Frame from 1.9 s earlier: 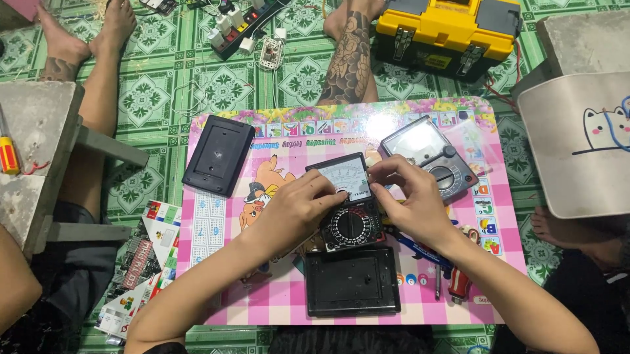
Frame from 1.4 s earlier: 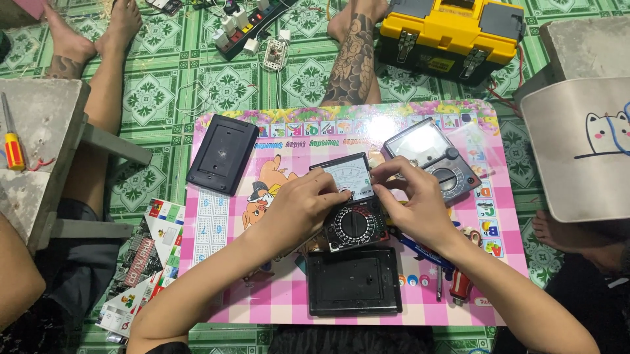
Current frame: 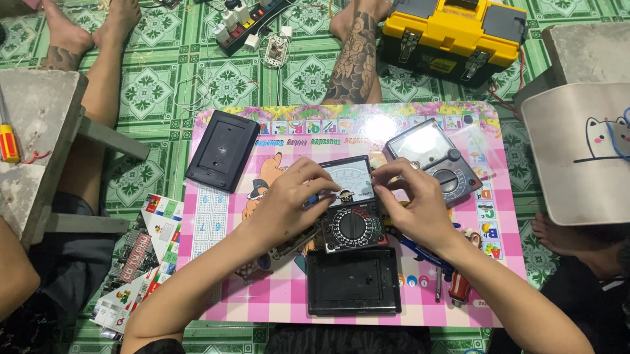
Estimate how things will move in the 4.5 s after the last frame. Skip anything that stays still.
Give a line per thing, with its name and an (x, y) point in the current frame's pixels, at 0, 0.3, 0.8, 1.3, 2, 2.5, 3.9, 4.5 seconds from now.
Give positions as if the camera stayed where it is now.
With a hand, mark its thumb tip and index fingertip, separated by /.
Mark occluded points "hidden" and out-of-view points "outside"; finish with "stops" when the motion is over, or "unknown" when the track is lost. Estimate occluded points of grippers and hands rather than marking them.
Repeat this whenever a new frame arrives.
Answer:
left hand: (333, 195)/(337, 190) (325, 189)/(325, 175) (331, 190)/(330, 160) (329, 184)/(331, 155) (330, 187)/(332, 161) (334, 188)/(331, 163) (332, 199)/(339, 172) (339, 199)/(346, 201)
right hand: (377, 188)/(371, 177) (380, 187)/(374, 178) (377, 187)/(372, 183) (376, 186)/(375, 177) (377, 189)/(381, 169) (369, 196)/(370, 181) (374, 190)/(367, 189) (382, 191)/(372, 189)

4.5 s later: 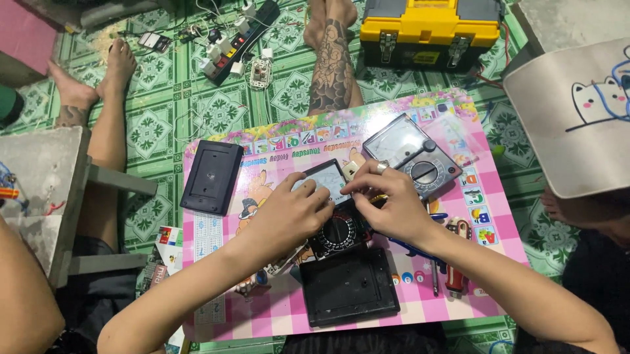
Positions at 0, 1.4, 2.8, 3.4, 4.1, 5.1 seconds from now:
left hand: (320, 206)/(325, 208) (324, 211)/(334, 205) (310, 207)/(314, 199) (313, 204)/(320, 200) (314, 199)/(326, 201) (312, 200)/(320, 204)
right hand: (356, 193)/(344, 193) (351, 196)/(342, 190) (333, 203)/(324, 198) (332, 202)/(322, 193) (335, 201)/(328, 191) (335, 199)/(327, 191)

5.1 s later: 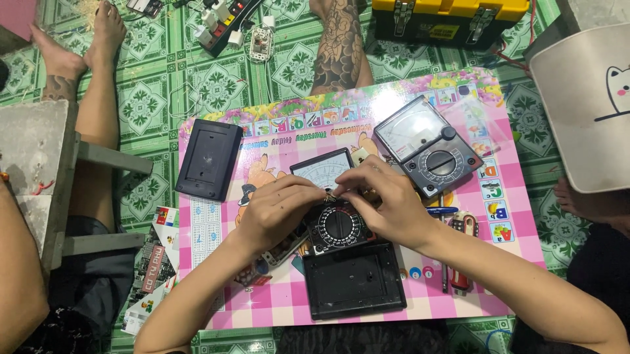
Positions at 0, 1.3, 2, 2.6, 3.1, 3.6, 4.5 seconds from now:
black analog multimeter with exposed dial: (332, 202) (324, 204) (326, 201) (324, 207) (320, 207) (320, 204) (321, 202)
small round metal meter movement: (330, 193) (324, 194) (325, 193) (323, 201) (318, 199) (320, 195) (319, 192)
blue-handled cutting pliers: (437, 212) (437, 212) (437, 212) (437, 212) (437, 212) (437, 212) (412, 226)
left hand: (319, 194)/(328, 198) (316, 196)/(316, 188) (314, 196)/(321, 191) (313, 202)/(321, 200) (314, 208)/(317, 192) (309, 198)/(317, 191) (312, 193)/(316, 186)
right hand: (344, 192)/(336, 184) (351, 183)/(345, 179) (349, 194)/(343, 188) (364, 149)/(351, 136) (340, 131)/(342, 127) (343, 161)/(337, 160) (426, 256)/(422, 226)

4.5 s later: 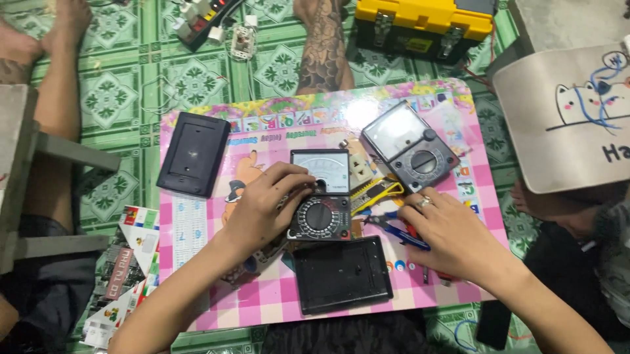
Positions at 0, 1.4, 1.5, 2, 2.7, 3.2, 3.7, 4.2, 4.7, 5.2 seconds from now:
small round metal meter movement: (319, 185) (320, 181) (319, 181) (317, 180) (317, 183) (317, 184) (319, 184) (320, 183) (302, 175) (301, 185)
blue-handled cutting pliers: (392, 224) (348, 184) (347, 184) (349, 179) (353, 180) (347, 187) (347, 185) (346, 184) (396, 198) (385, 229)
left hand: (311, 186)/(316, 179) (304, 180)/(315, 181) (304, 179)/(314, 180) (305, 181)/(313, 181) (310, 185)/(314, 177) (306, 183)/(316, 176) (310, 182)/(314, 178) (308, 180)/(312, 177) (296, 179)/(296, 168) (300, 189)/(297, 184)
right hand: (412, 248)/(409, 220) (346, 192)/(344, 170) (348, 191)/(349, 172) (348, 189)/(343, 165) (350, 190)/(343, 166) (344, 197)/(336, 171) (343, 197)/(341, 170) (341, 194)/(336, 175) (382, 212)/(380, 175) (380, 240)/(376, 207)

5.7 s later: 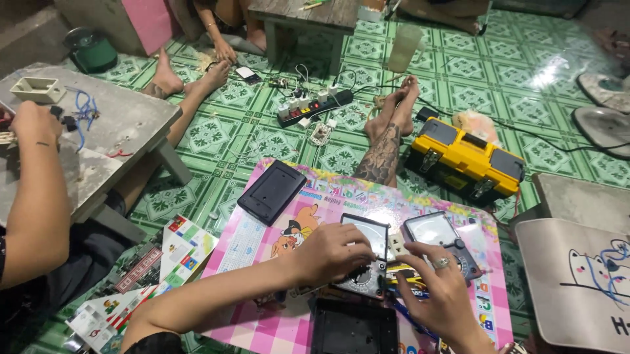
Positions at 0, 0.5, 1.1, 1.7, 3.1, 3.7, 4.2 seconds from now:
small round metal meter movement: (375, 259) (385, 224) (392, 229) (398, 243) (396, 256) (402, 257) (401, 263)
left hand: (372, 262)/(372, 258) (383, 224)/(382, 215) (388, 232)/(388, 223) (394, 244)/(398, 239) (393, 259)/(393, 261) (397, 259)/(401, 262) (397, 262)/(397, 264)
right hand: (397, 274)/(398, 257) (406, 231)/(411, 220) (411, 252)/(414, 244) (404, 248)/(405, 244) (398, 261)/(399, 257) (404, 260)/(403, 260) (400, 268)/(402, 265)

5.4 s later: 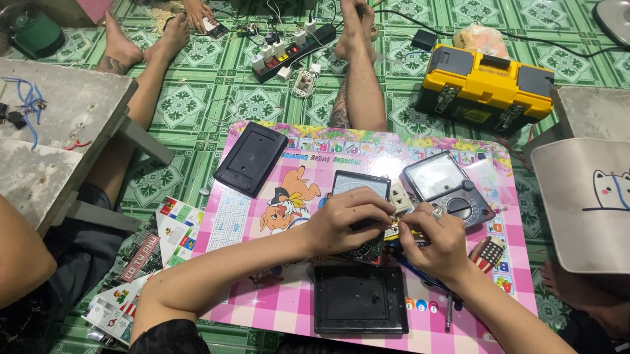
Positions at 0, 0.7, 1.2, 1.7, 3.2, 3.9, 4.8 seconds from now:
right hand: (401, 221)/(401, 226) (400, 220)/(400, 220) (404, 219)/(398, 219) (406, 214)/(399, 228) (413, 214)/(407, 223) (402, 221)/(402, 214) (409, 223)/(404, 234)

